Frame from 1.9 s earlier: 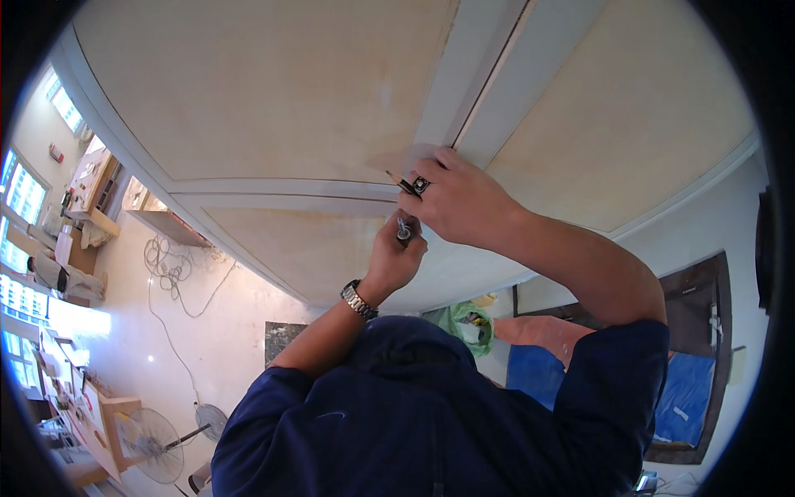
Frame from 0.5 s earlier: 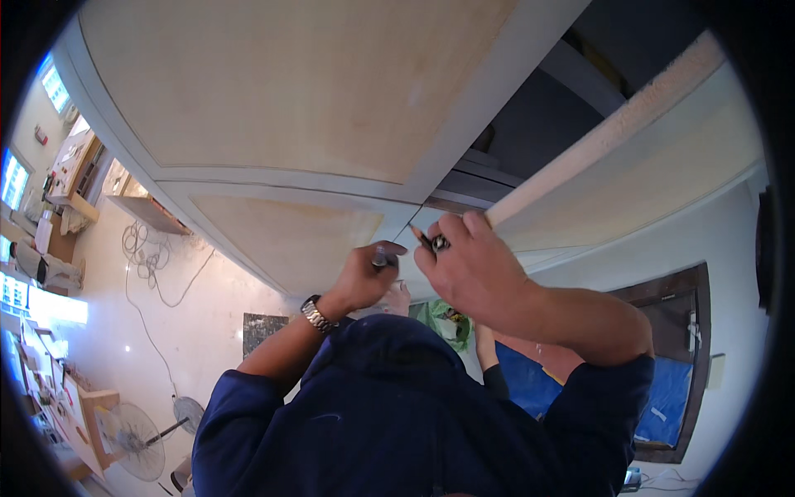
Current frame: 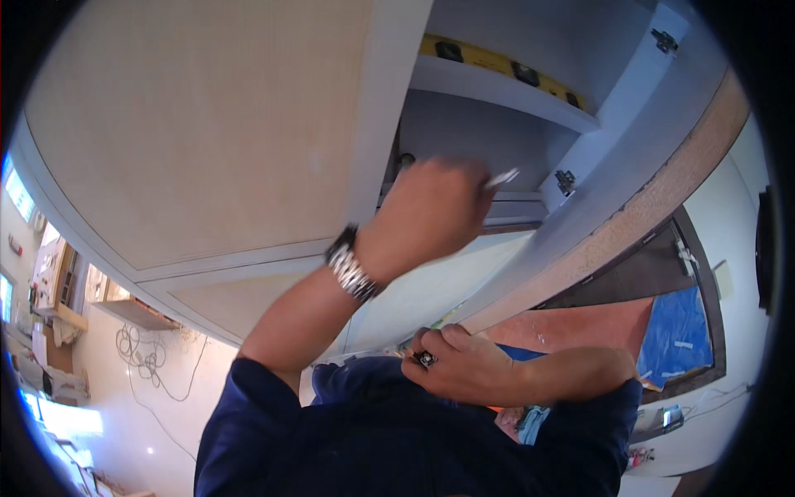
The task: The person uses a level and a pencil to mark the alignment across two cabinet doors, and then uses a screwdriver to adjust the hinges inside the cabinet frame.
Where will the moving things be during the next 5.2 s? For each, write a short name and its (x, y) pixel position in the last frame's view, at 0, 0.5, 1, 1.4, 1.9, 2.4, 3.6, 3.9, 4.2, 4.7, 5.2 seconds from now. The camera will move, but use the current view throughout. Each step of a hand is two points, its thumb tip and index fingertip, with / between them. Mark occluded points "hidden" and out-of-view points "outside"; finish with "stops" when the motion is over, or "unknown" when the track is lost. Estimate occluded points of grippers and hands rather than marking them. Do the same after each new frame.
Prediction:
yellow spirit level: (509, 68) (509, 68) (524, 60) (552, 32) (580, 50) (389, 95) (101, 314) (102, 303) (130, 306) (153, 357) (226, 385)
black pencil with gold end: (414, 358) (442, 385) (444, 391) (445, 394) (433, 376) (419, 356) (441, 217) (435, 227) (435, 228) (479, 231) (469, 226)
black-handled screwdriver: (497, 181) hidden hidden hidden hidden (309, 89) hidden hidden hidden hidden hidden
white-framed wooden cabinet door: (646, 174) (675, 201) (684, 208) (691, 205) (662, 222) (615, 229) (453, 204) (429, 207) (416, 203) (447, 184) (456, 179)
left hand: (486, 190)/(472, 192) (487, 44)/(482, 41) (491, 23)/(486, 21) (543, 5)/outside (554, 23)/(531, 21) (322, 122)/(322, 130) (113, 298)/(95, 272) (95, 264)/(80, 239) (115, 252)/(104, 225) (147, 359)/(138, 328) (268, 374)/(256, 358)
right hand: (429, 373)/(416, 355) (455, 397)/(431, 380) (456, 404)/(437, 386) (457, 404)/(438, 387) (450, 381)/(432, 378) (431, 360)/(416, 357) (433, 234)/(419, 230) (415, 230)/(404, 227) (419, 230)/(404, 220) (459, 191)/(469, 177) (442, 221)/(455, 215)

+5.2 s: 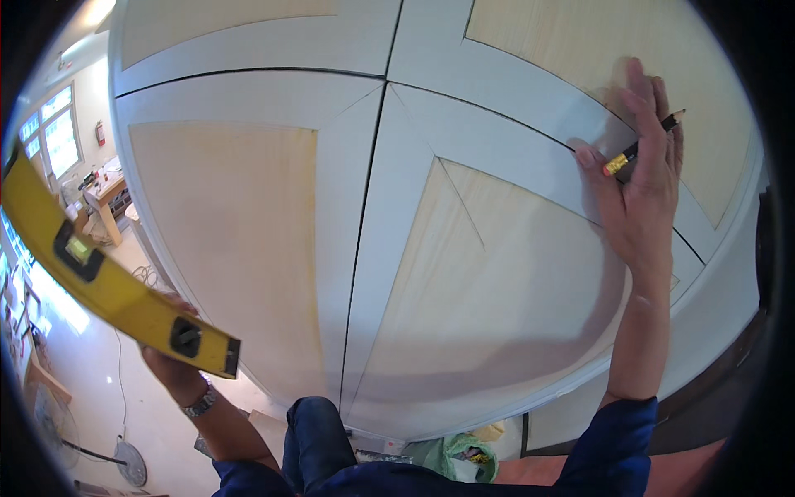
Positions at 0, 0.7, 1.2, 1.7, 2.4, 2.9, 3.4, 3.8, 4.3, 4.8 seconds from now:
yellow spirit level: (89, 267) (435, 205) (504, 153) (496, 154) (519, 177) (523, 175) (525, 179) stops
black pencil with gold end: (643, 143) (653, 233) (629, 201) (636, 218) (658, 308) (656, 299) (662, 303) stops
black-handled screwdriver: hidden (274, 240) (329, 170) (394, 182) (381, 206) (405, 209) (439, 221) (442, 227) (431, 223) (426, 222)
white-framed wooden cabinet door: (609, 62) (652, 39) stops
left hand: (154, 321)/(160, 291) (250, 224)/(259, 207) (349, 167)/(332, 127) (425, 185)/(418, 150) (406, 179)/(410, 160) (424, 184)/(427, 166) (451, 198)/(452, 177) (458, 203)/(456, 182) (464, 205)/(448, 183) (454, 199)/(444, 182)
right hand: (589, 142)/(618, 99) (583, 253)/(629, 186) (587, 212)/(611, 168) (587, 225)/(621, 184) (626, 272)/(663, 278) (629, 270)/(651, 269) stops

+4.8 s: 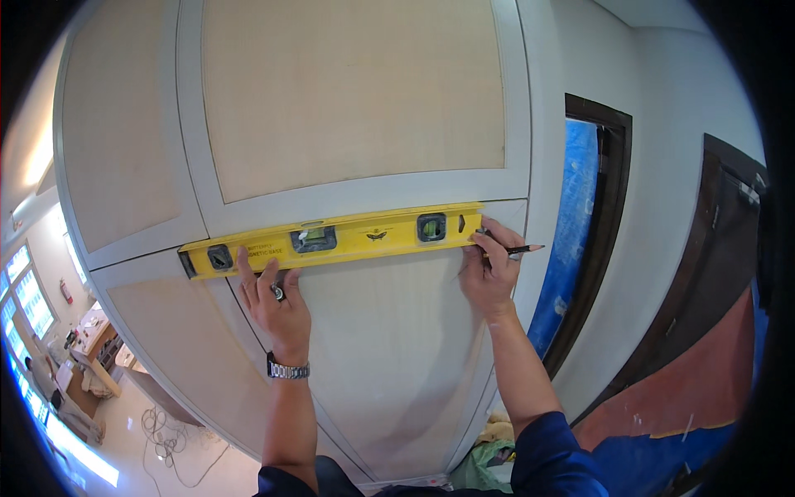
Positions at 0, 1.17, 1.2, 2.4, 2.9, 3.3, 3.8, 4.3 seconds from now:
yellow spirit level: (323, 240) (343, 235) (340, 236) (324, 245) (320, 246) (324, 243) (317, 246) (315, 248)
black pencil with gold end: (513, 251) (534, 251) (530, 252) (518, 252) (521, 254) (438, 219) (226, 213) (229, 217)
black-handled screwdriver: (278, 292) (304, 280) (301, 281) (288, 286) (280, 288) (293, 281) stops
left hand: (292, 271)/(275, 265) (304, 267)/(287, 259) (310, 265)/(292, 257) (304, 276)/(276, 264) (296, 275)/(263, 252) (304, 271)/(269, 248) stops
right hand: (470, 241)/(478, 236) (487, 241)/(490, 236) (492, 241)/(496, 237) (478, 244)/(482, 239) (480, 250)/(489, 241) (504, 190)/(438, 152) (216, 218)/(229, 219) (219, 221)/(232, 218)

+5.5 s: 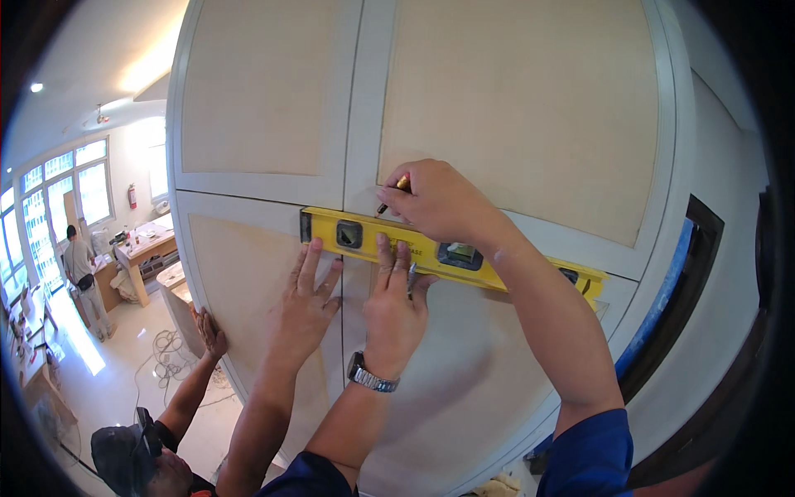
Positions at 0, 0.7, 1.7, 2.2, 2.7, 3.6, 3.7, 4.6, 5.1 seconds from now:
yellow spirit level: (457, 257) (453, 257) (450, 256) (451, 256) (458, 255) (458, 255) (455, 263) (427, 409) (462, 404)
black pencil with gold end: (393, 196) (568, 239) (601, 251) (632, 260) (555, 240) (485, 228) (486, 242) (424, 388) (412, 401)
black-handled screwdriver: (411, 280) (400, 280) (395, 281) (395, 280) (413, 281) (414, 273) (412, 278) (377, 437) (385, 453)
left hand: (429, 278)/(403, 246) (417, 276)/(397, 241) (410, 276)/(392, 240) (412, 275)/(393, 243) (425, 275)/(401, 242) (415, 272)/(405, 260) (415, 278)/(406, 269) (397, 438)/(383, 421) (418, 450)/(403, 423)
right hand: (382, 193)/(394, 198) (561, 243)/(564, 244) (597, 251)/(597, 257) (628, 260)/(626, 263) (549, 240)/(550, 242) (474, 282)/(472, 248) (480, 293)/(475, 264) (446, 422)/(430, 408) (437, 440)/(419, 426)

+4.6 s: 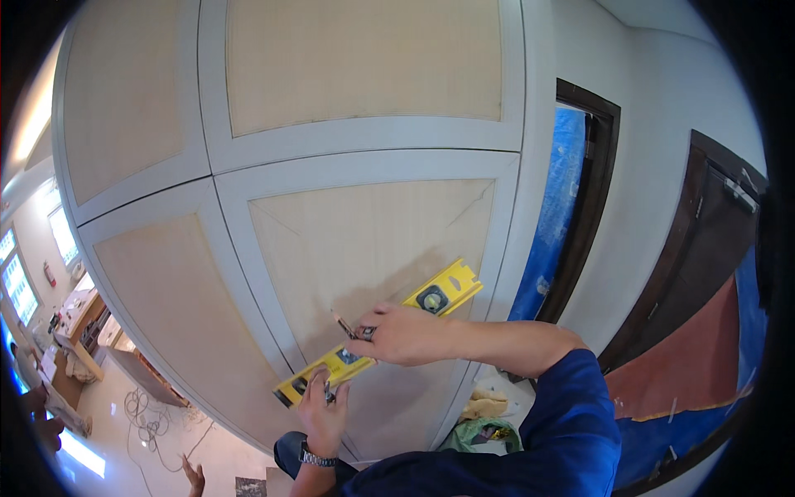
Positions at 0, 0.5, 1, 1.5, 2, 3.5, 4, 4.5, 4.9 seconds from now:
yellow spirit level: (360, 348) (391, 335) (357, 380) (345, 393) (338, 399) (315, 419) (276, 416) (236, 478) outside
black pencil with gold end: (347, 328) (337, 342) (305, 118) (293, 122) (282, 158) hidden hidden hidden (285, 107)
black-handled screwdriver: (329, 393) (349, 408) (364, 418) (375, 427) (380, 433) hidden hidden hidden hidden
left hand: (348, 386)/(327, 375) (376, 393)/(350, 372) (378, 406)/(358, 393) (379, 426)/(355, 415) (379, 422)/(360, 412) (368, 421)/(347, 412) (344, 415)/(316, 404) (272, 490)/(263, 495) outside
right hand: (381, 353)/(361, 345) (379, 372)/(354, 364) (293, 161)/(286, 121) (282, 157)/(273, 121) (281, 178)/(262, 164) unknown

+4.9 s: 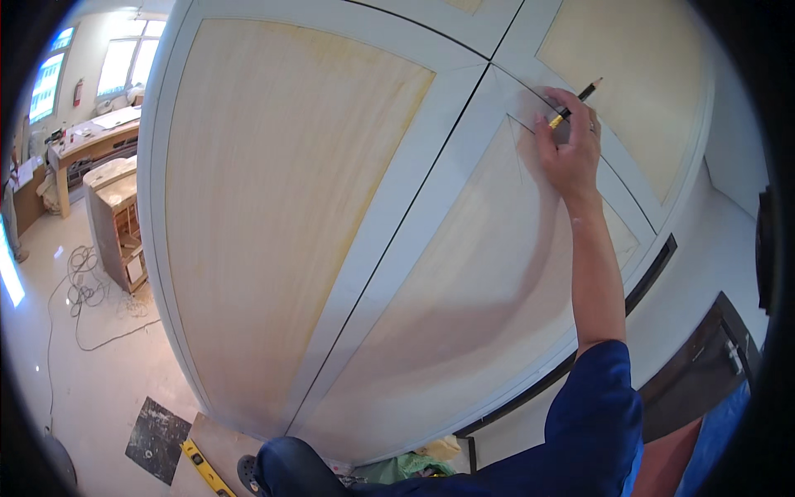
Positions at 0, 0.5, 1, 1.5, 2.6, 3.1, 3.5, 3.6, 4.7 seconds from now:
yellow spirit level: (211, 473) (198, 476) outside outside outside outside outside outside hidden
black pencil with gold end: (575, 103) (548, 42) (489, 128) (556, 134) hidden hidden hidden (690, 149) (706, 225)
black-handled screwdriver: hidden hidden (380, 270) (444, 114) hidden hidden (302, 291) (332, 150) hidden
left hand: outside (199, 469)/(200, 472) (389, 262)/(385, 245) (431, 113)/(455, 82) (397, 69)/(375, 87) (341, 248)/(336, 275) (363, 148)/(346, 173) (390, 59)/(370, 87) unknown
right hand: (542, 116)/(553, 92) (533, 68)/(532, 44) (480, 169)/(480, 135) (534, 160)/(548, 131) unknown

